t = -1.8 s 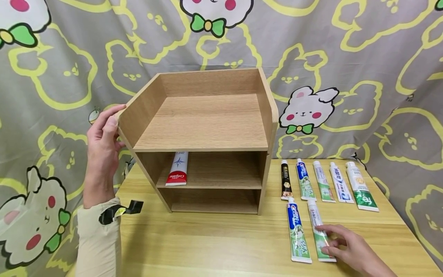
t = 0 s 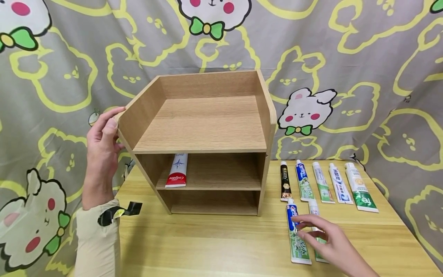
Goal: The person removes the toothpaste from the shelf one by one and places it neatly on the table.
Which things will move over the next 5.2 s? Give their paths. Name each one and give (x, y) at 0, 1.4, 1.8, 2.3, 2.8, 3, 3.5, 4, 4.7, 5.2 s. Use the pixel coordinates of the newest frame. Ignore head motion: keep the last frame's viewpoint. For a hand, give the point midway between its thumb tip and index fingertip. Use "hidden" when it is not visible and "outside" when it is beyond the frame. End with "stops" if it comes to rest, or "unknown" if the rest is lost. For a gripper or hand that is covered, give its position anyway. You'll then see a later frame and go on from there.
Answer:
white and red Colgate toothpaste tube: (179, 165) (179, 165) (179, 165) (179, 165) (179, 164) (178, 164) (177, 163) (179, 168) (182, 171) (185, 181)
right hand: (296, 227) (220, 198) (202, 187) (185, 176) (171, 171) (168, 171) (170, 174) (174, 176) (179, 181) (183, 194)

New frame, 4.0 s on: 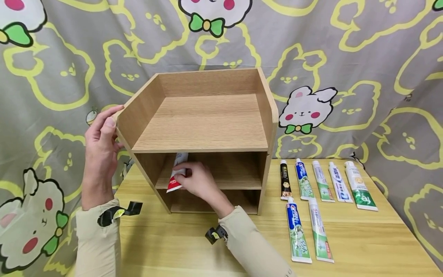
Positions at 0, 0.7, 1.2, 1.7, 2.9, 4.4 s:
white and red Colgate toothpaste tube: (179, 167) (182, 170) (185, 180) (188, 193) (209, 206) (253, 201)
right hand: (173, 175) (179, 180) (183, 193) (187, 211) (207, 230) (254, 227)

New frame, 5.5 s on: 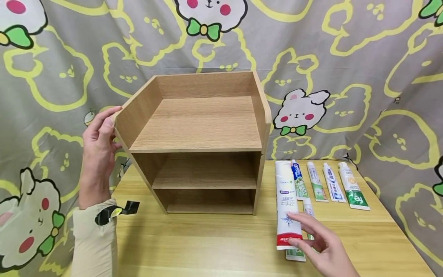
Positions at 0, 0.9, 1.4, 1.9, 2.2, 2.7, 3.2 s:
white and red Colgate toothpaste tube: (287, 205) (320, 211) (328, 215) (333, 226) (335, 231) (336, 235) (336, 235)
right hand: (291, 228) (326, 231) (336, 233) (339, 240) (342, 246) (342, 250) (343, 252)

